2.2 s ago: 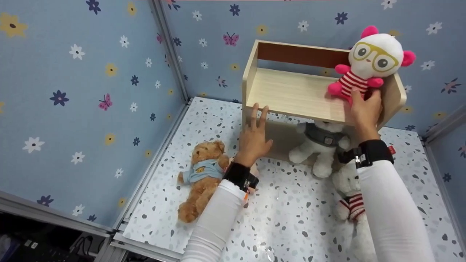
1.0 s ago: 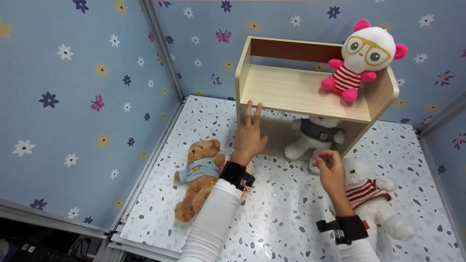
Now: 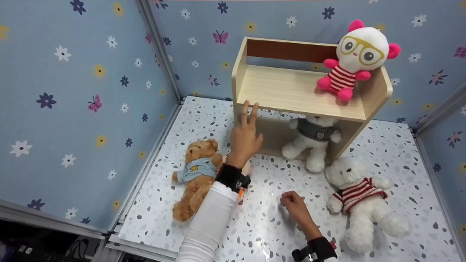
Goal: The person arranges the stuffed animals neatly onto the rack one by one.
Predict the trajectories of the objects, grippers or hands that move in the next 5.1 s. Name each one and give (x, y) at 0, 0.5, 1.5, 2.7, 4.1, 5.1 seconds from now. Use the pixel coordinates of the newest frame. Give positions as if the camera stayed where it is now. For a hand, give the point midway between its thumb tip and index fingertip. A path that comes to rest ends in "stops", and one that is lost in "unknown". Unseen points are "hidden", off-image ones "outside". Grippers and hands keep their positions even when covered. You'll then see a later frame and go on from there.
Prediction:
cartoon boy plush doll with orange shorts: (246, 170) (246, 170) (242, 169) (238, 174) (253, 186) (252, 188)
left hand: (254, 116) (254, 119) (241, 160) (236, 173) (244, 186) (247, 192)
right hand: (277, 194) (276, 194) (273, 195) (253, 188) (252, 190) (251, 193)

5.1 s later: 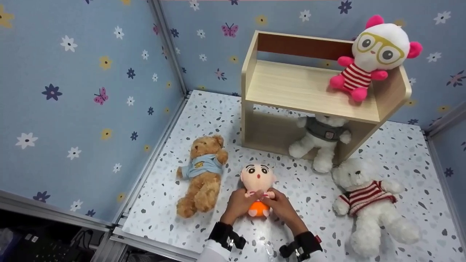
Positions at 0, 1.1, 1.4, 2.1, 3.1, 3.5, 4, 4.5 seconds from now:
cartoon boy plush doll with orange shorts: (258, 186) (256, 186) (256, 185) (260, 187) (268, 179) (270, 177) (274, 175) (277, 173)
left hand: (253, 190) (250, 191) (250, 191) (254, 191) (261, 185) (263, 184) (266, 181) (269, 180)
right hand: (256, 192) (258, 187) (259, 187) (264, 191) (273, 183) (275, 182) (279, 180) (282, 179)

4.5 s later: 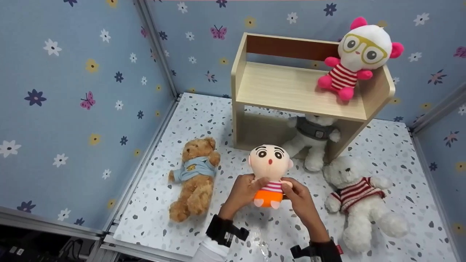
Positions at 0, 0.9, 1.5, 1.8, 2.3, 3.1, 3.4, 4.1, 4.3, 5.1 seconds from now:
cartoon boy plush doll with orange shorts: (269, 173) (268, 166) (265, 160) (265, 157) (265, 143) (264, 120) (257, 105) (257, 86) (260, 81) (259, 69)
left hand: (261, 180) (261, 174) (258, 168) (259, 163) (255, 151) (252, 127) (248, 115) (245, 96) (247, 92) (259, 92)
right hand: (274, 179) (291, 172) (336, 147) (349, 137) (362, 119) (351, 120) stops

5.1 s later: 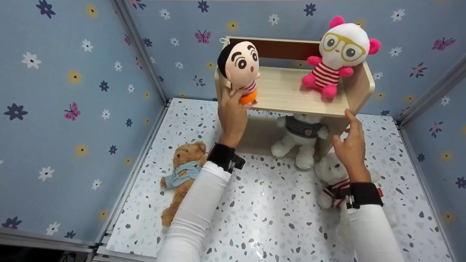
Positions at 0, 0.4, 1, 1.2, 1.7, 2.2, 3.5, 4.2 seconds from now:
cartoon boy plush doll with orange shorts: (242, 71) (245, 64) (243, 56) (244, 52) stops
left hand: (244, 94) (239, 88) (238, 79) (239, 76) (238, 73) (238, 75) (243, 133) (217, 164)

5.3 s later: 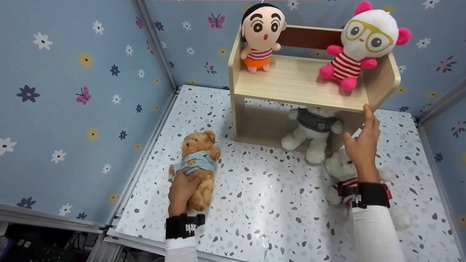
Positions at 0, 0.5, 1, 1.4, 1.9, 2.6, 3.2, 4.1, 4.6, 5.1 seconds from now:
brown teddy bear in blue shirt: (197, 167) (197, 169) (197, 169) (196, 169) (197, 169) (202, 173) (207, 175) (217, 178) (221, 182) (226, 184)
left hand: (188, 170) (186, 174) (186, 174) (186, 174) (185, 174) (194, 179) (202, 175) (211, 178) (214, 181) (213, 186)
right hand: (351, 116) (346, 123) (266, 160) (232, 185) (218, 191) (215, 191) (219, 194) (222, 192) (217, 188) (222, 188)

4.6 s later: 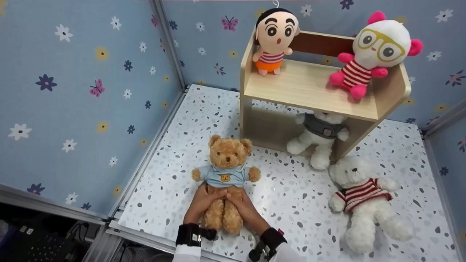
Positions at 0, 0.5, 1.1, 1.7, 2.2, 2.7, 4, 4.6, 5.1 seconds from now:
brown teddy bear in blue shirt: (226, 181) (230, 183) (232, 184) (233, 184) (234, 184) (237, 183) (251, 179) (255, 179) (257, 178)
left hand: (218, 181) (216, 185) (215, 186) (215, 185) (216, 184) (218, 182) (231, 178) (236, 177) (238, 175)
right hand: (221, 188) (225, 188) (229, 189) (228, 189) (229, 188) (233, 187) (248, 183) (251, 183) (255, 182)

